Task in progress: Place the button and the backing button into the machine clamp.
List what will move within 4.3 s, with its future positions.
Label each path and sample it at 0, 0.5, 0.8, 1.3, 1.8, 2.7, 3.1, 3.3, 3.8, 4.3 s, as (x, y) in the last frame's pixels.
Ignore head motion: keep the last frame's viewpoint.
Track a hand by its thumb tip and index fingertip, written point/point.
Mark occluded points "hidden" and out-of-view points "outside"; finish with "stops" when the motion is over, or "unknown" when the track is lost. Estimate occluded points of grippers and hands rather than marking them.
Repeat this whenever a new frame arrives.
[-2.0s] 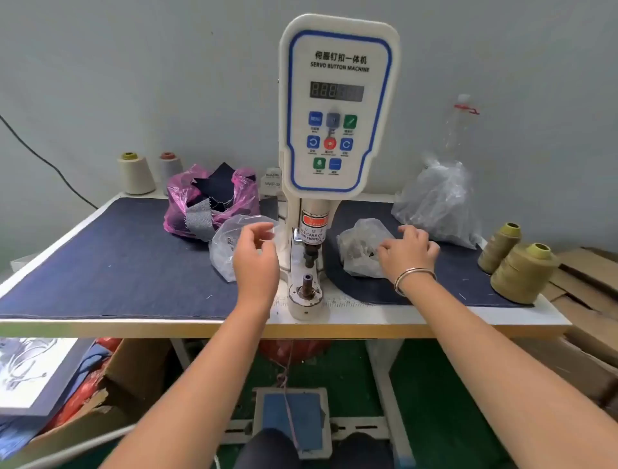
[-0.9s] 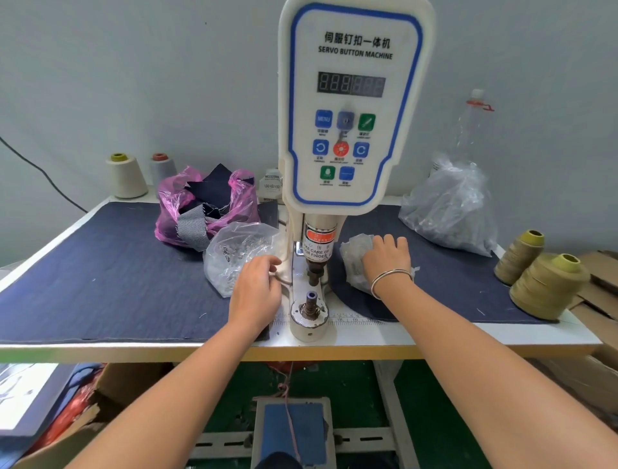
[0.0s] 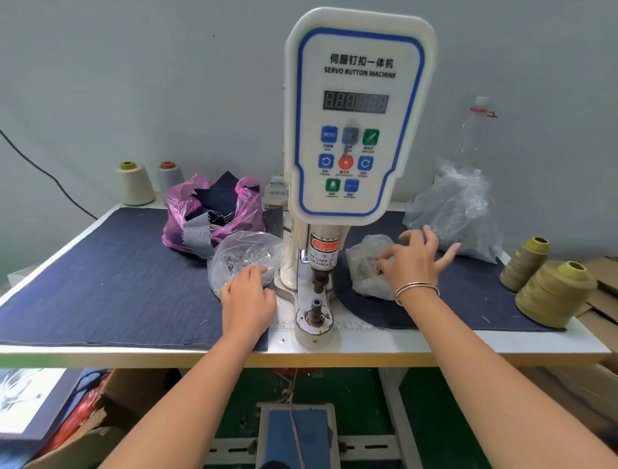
left hand: (262, 286)/(263, 265) (262, 286)/(263, 267) (261, 287)/(263, 268) (262, 286)/(263, 268) (254, 268)/(255, 250) (241, 263)/(240, 250) (225, 264)/(236, 256) (238, 265)/(233, 263) (227, 268)/(234, 277) (233, 268)/(235, 270)
right hand: (384, 260)/(382, 265) (320, 293)/(320, 295) (314, 297)/(313, 304) (320, 290)/(312, 298) (347, 273)/(339, 275) (353, 285)/(348, 287) stops

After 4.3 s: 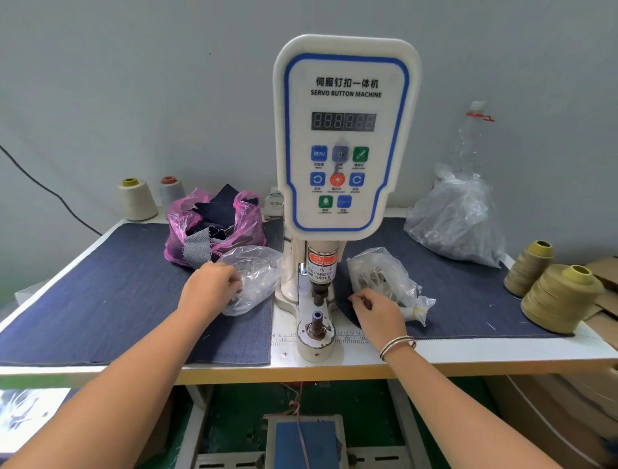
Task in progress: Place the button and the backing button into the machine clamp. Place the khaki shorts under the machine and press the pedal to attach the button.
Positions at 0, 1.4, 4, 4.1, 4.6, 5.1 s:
khaki shorts: hidden hidden hidden hidden (247, 412) (276, 379)
clear plastic bag of backing buttons: (251, 277) (232, 284) stops
left hand: (234, 281)/(236, 284) (313, 310)/(317, 312) unknown

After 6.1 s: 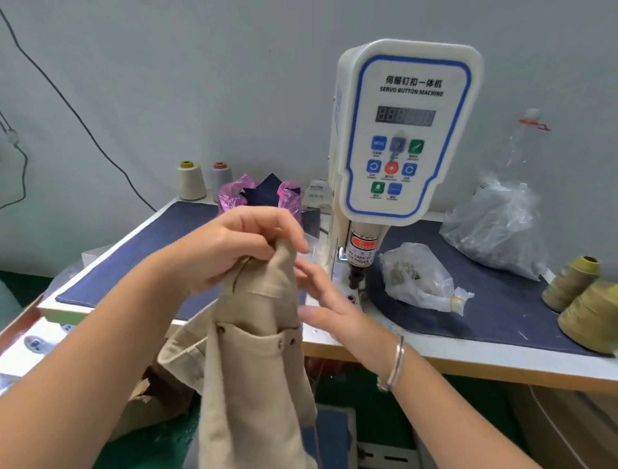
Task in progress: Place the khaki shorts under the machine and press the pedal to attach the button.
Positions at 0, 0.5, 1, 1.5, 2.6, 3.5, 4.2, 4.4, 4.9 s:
khaki shorts: (253, 367) (248, 346) (231, 337) (188, 285) (224, 286) (222, 289) (193, 297) (191, 312) (191, 312)
navy fabric strip: hidden hidden hidden hidden hidden hidden (228, 214) (235, 278) (227, 273)
left hand: (271, 264)/(301, 254) (209, 214)/(232, 202) (270, 276)/(271, 212) (173, 204)/(163, 214) (250, 219)/(247, 221) (244, 215)/(251, 211) (227, 204)/(239, 188) (226, 272)/(249, 255) (204, 271)/(221, 263)
right hand: (286, 308)/(276, 264) (265, 270)/(260, 268) (247, 181)/(221, 211) (241, 254)/(248, 246) (211, 322)/(205, 299) (211, 321)/(204, 301) (252, 257)/(241, 262) (265, 250)/(252, 259) (265, 255)/(266, 266)

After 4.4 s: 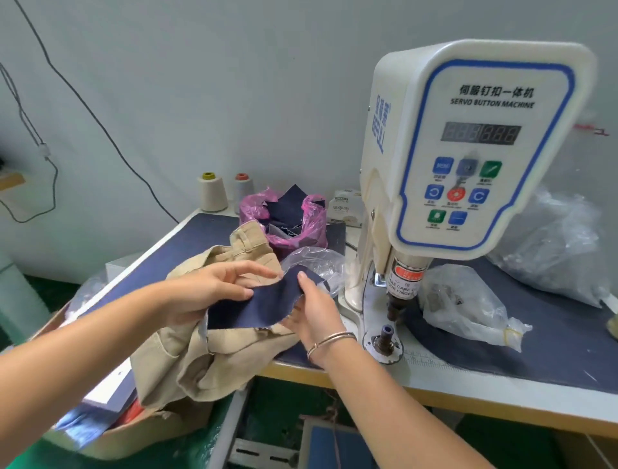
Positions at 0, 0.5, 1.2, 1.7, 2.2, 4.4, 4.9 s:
khaki shorts: (214, 343) (214, 343) (244, 330) (228, 316) (237, 341) (291, 381) (342, 403)
navy fabric strip: (261, 303) (252, 296) (207, 334) (186, 322) (229, 326) (312, 254) (383, 342)
left hand: (251, 297)/(277, 279) (227, 293)/(245, 285) (256, 290)/(249, 287) (202, 253)/(203, 252) (270, 266)/(276, 263) (245, 197)/(234, 211) (304, 311)/(294, 317)
right hand: (293, 272)/(278, 280) (293, 277)/(293, 289) (278, 336)/(269, 345) (264, 305)/(265, 323) (276, 281)/(267, 262) (351, 319)/(340, 286) (446, 362)/(426, 347)

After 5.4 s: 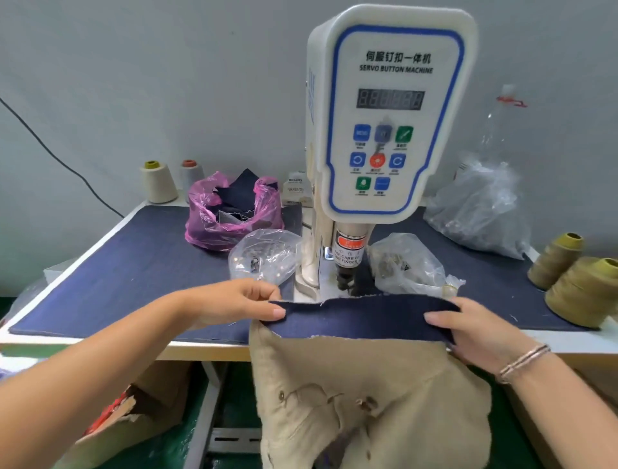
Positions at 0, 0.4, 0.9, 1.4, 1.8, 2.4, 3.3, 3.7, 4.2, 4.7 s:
khaki shorts: (362, 401) (337, 373) (333, 390) (326, 378) (359, 372) (368, 371) (372, 369) (372, 371) stops
navy fabric strip: (357, 319) (348, 310) (331, 333) (335, 312) (372, 306) (390, 304) stops
left hand: (285, 317)/(266, 315) (284, 294)/(274, 303) (263, 311)/(257, 314) (267, 291)/(253, 301) (306, 292)/(296, 306) (327, 295)/(322, 304) (321, 297)/(324, 297) (322, 298)/(318, 302) stops
right hand: (422, 321)/(402, 311) (414, 312)/(393, 306) (399, 344)/(414, 342) (399, 314)/(393, 290) (432, 304)/(436, 293) (452, 307)/(455, 299) (452, 305)/(458, 290) (456, 306)/(462, 297) (457, 305)/(466, 299) (459, 305)/(469, 300)

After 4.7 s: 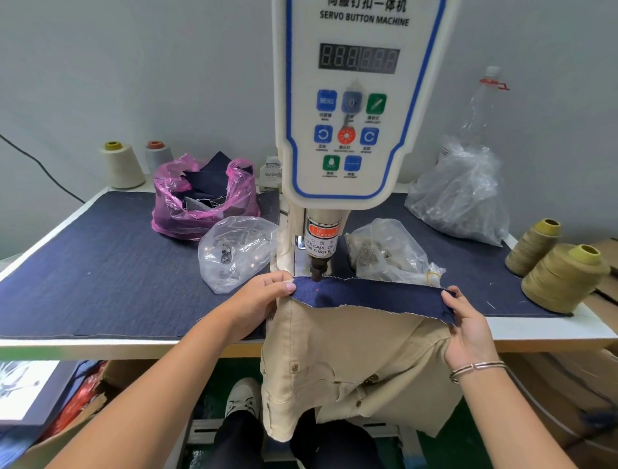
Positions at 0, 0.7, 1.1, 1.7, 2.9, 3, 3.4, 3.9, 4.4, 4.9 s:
khaki shorts: (352, 366) (351, 362) (345, 372) (374, 401) (252, 380) (249, 376) (250, 376) stops
navy fabric strip: (372, 296) (373, 296) (363, 307) (339, 339) (223, 307) (221, 307) (231, 310) (232, 312) (235, 312) (238, 311)
small metal button: hidden (315, 291) (300, 298) hidden hidden hidden hidden hidden hidden hidden
left hand: (298, 289)/(293, 295) (300, 288)/(293, 295) (283, 302)/(276, 298) (295, 340)/(320, 310) (250, 289)/(238, 298) (253, 292)/(248, 301) (261, 295)/(251, 303) (257, 295)/(253, 300) (256, 295)/(250, 303) (256, 294)/(248, 303)
right hand: (438, 293)/(448, 289) (437, 294)/(448, 288) (431, 303)/(438, 285) (359, 314)/(371, 299) (395, 252)/(386, 254) (382, 252)/(375, 254) (377, 245)/(377, 246) (379, 249)/(376, 250) stops

